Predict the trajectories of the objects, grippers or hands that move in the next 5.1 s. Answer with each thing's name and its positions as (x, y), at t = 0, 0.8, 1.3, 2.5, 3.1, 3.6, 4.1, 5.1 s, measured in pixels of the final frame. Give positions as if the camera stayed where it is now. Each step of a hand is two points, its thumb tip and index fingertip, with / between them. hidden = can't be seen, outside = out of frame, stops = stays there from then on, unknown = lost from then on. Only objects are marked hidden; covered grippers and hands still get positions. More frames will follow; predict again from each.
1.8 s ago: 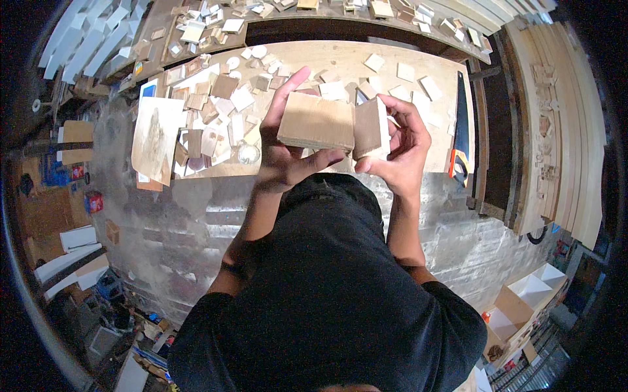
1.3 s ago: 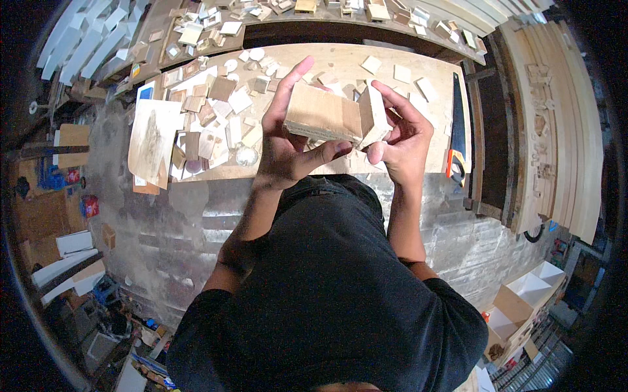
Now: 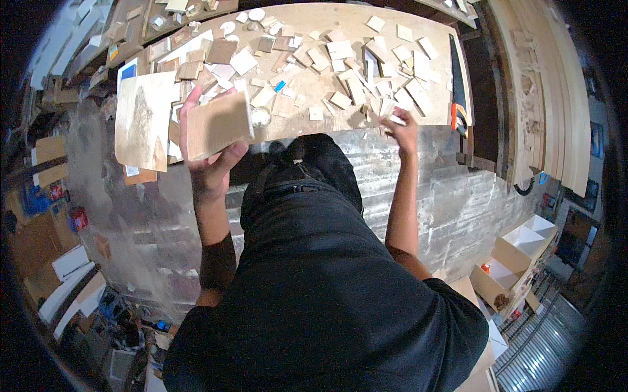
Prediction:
thick rectangular plywood block: (219, 124) (280, 88) (318, 62) (263, 127) (269, 120) (359, 73) (396, 64) (295, 89)
small thick plywood block: hidden (335, 98) (381, 55) (322, 108) (330, 100) (405, 71) (427, 63) (354, 73)
left hand: (246, 142)/(198, 88) (311, 101)/(257, 63) (355, 79)/(302, 34) (297, 157)/(254, 89) (307, 143)/(255, 85) (390, 106)/(343, 36) (434, 96)/(379, 36) (338, 114)/(283, 61)
right hand: (380, 118)/(393, 111) (339, 107)/(339, 91) (383, 72)/(374, 42) (319, 144)/(331, 76) (327, 135)/(338, 73) (406, 105)/(400, 47) (430, 95)/(423, 45) (351, 108)/(358, 62)

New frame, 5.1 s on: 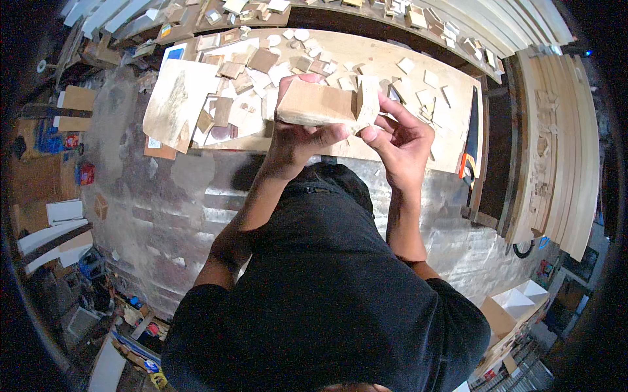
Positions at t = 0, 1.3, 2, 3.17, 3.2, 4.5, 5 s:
thick rectangular plywood block: (317, 105) (298, 115) (398, 76) (319, 144) (314, 146) (367, 166) (438, 137)
small thick plywood block: (367, 102) (355, 116) (437, 83) (379, 153) (375, 154) (391, 127) (445, 105)
left hand: (346, 131)/(313, 81) (328, 147)/(294, 86) (420, 104)/(393, 49) (346, 186)/(314, 107) (342, 187)/(310, 109) (349, 213)/(354, 100) (447, 168)/(441, 90)
right hand: (358, 129)/(373, 94) (341, 145)/(365, 102) (432, 105)/(439, 71) (350, 188)/(390, 124) (346, 189)/(387, 127) (349, 200)/(391, 116) (434, 170)/(443, 97)

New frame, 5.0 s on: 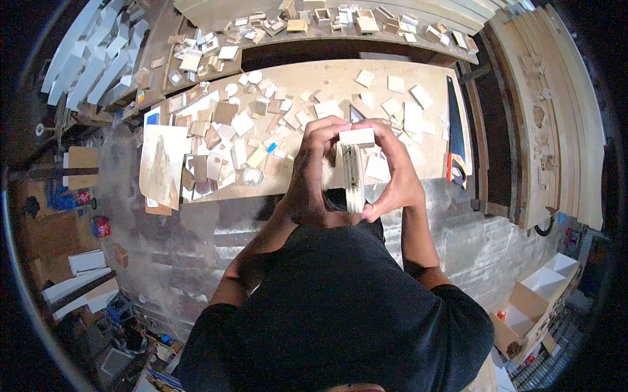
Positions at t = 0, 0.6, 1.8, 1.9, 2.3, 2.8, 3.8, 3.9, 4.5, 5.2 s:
thick rectangular plywood block: (353, 178) (342, 126) (227, 178) (224, 177) (222, 180) (260, 150) (328, 172) (327, 175) (265, 178) (213, 177)
small thick plywood block: (357, 138) (330, 92) (208, 154) (205, 154) (213, 154) (268, 126) (330, 144) (327, 147) (265, 154) (214, 154)
thin wooden stick: hidden hidden hidden hidden hidden hidden (356, 148) (357, 147) (363, 146) (327, 166)
left hand: (368, 210)/(346, 125) (357, 141)/(311, 96) (248, 188)/(191, 152) (245, 186)/(189, 151) (243, 194)/(206, 158) (251, 170)/(253, 136) (329, 190)/(313, 153) (327, 194)/(310, 157) (266, 192)/(253, 162) (211, 194)/(207, 175)
right hand: (358, 213)/(358, 128) (355, 162)/(345, 86) (232, 191)/(238, 158) (228, 187)/(237, 157) (252, 192)/(251, 184) (357, 167)/(361, 171) (357, 153)/(359, 150) (360, 152)/(363, 150) (372, 149)/(372, 149) (331, 169)/(336, 162)

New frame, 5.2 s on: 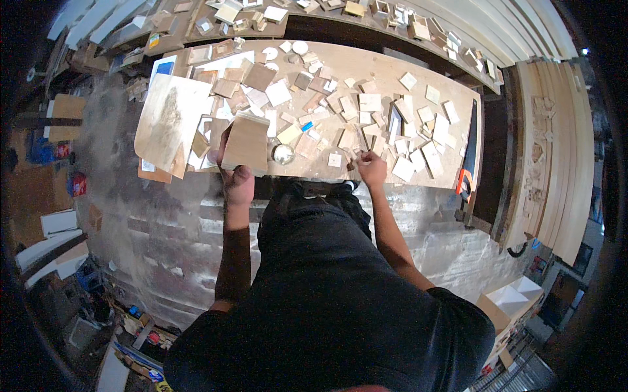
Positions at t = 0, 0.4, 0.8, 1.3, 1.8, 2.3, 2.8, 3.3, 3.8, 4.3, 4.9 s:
thick rectangular plywood block: (246, 147) (245, 145) (249, 146) (264, 175) (221, 194) (213, 188) (242, 143) (252, 130) (261, 141) (330, 132) (408, 124)
small thick plywood block: (252, 121) (253, 119) (256, 121) (257, 147) (208, 169) (203, 165) (234, 112) (241, 108) (240, 117) (307, 107) (388, 101)
small thin pale wood piece: hidden hidden hidden hidden hidden (290, 112) (300, 136) (292, 147) (300, 147) (352, 144) (432, 125)
left hand: (245, 167)/(235, 144) (240, 167)/(233, 136) (240, 168)/(234, 141) (277, 193)/(237, 151) (233, 206)/(199, 171) (224, 203)/(196, 173) (249, 164)/(229, 115) (274, 150)/(234, 109) (290, 156)/(232, 113) (348, 148)/(295, 104) (415, 138)/(366, 98)
right hand: (358, 161)/(364, 154) (351, 167)/(355, 163) (359, 169)/(362, 169) (364, 157)/(367, 155) (297, 117)/(299, 114) (290, 120)/(296, 112) (303, 137)/(304, 118) (294, 159)/(298, 135) (309, 145)/(304, 140) (358, 137)/(354, 136) (432, 131)/(428, 118)

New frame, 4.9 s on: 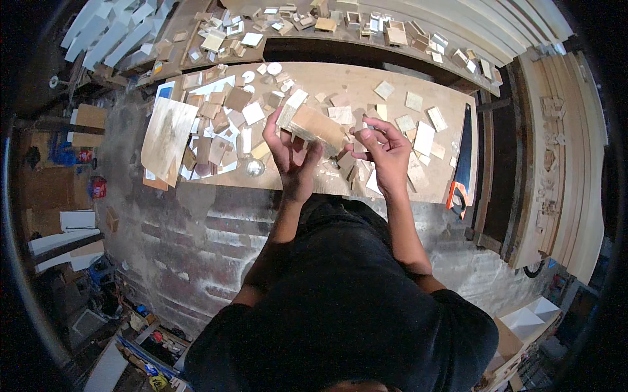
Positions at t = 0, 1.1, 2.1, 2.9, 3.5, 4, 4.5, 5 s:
thick rectangular plywood block: (318, 128) (182, 140) (167, 168) (226, 169) (369, 173) (405, 184) (406, 176) (379, 162)
small thick plywood block: (291, 109) (160, 133) (150, 162) (200, 150) (338, 149) (382, 159) (380, 152) (348, 138)
small thin pale wood piece: (364, 127) (328, 148) hidden hidden hidden hidden hidden hidden
thin brown plywood plate: hidden hidden (281, 127) (256, 193) (395, 196) (422, 202) (423, 185) (406, 174)
left hand: (321, 141)/(276, 110) (185, 156)/(156, 136) (171, 180)/(148, 161) (230, 189)/(192, 146) (375, 200)/(318, 141) (413, 207)/(362, 148) (415, 196)/(362, 137) (392, 178)/(334, 125)
right hand: (360, 133)/(361, 120) (309, 154)/(327, 139) (281, 141)/(285, 127) (245, 232)/(266, 159) (383, 232)/(401, 160) (409, 231)/(427, 168) (412, 218)/(427, 158) (396, 207)/(408, 145)

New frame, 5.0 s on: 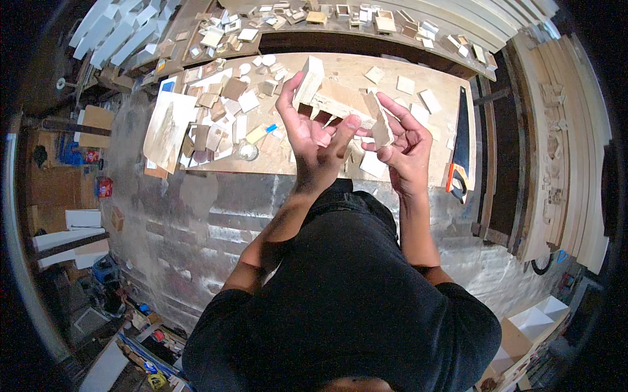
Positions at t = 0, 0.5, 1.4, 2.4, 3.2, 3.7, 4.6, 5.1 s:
thick rectangular plywood block: (343, 103) (304, 106) (162, 137) (188, 154) (207, 151) (216, 139) (295, 151) (311, 147)
small thick plywood block: (309, 81) (268, 90) (144, 120) (168, 151) (190, 140) (202, 140) (278, 144) (294, 141)
thin brown plywood plate: (379, 121) (351, 125) (201, 144) (200, 175) (234, 158) (251, 134) (363, 155) (389, 151)
left hand: (357, 116)/(298, 74) (321, 127)/(251, 88) (173, 149)/(140, 115) (213, 192)/(159, 167) (227, 171)/(170, 151) (230, 156)/(187, 139) (302, 159)/(274, 140) (310, 154)/(295, 141)
right hand: (369, 151)/(380, 97) (342, 162)/(356, 94) (181, 184)/(221, 109) (185, 229)/(224, 123) (231, 181)/(249, 152) (254, 149)/(260, 140) (371, 163)/(369, 162) (397, 160)/(396, 158)

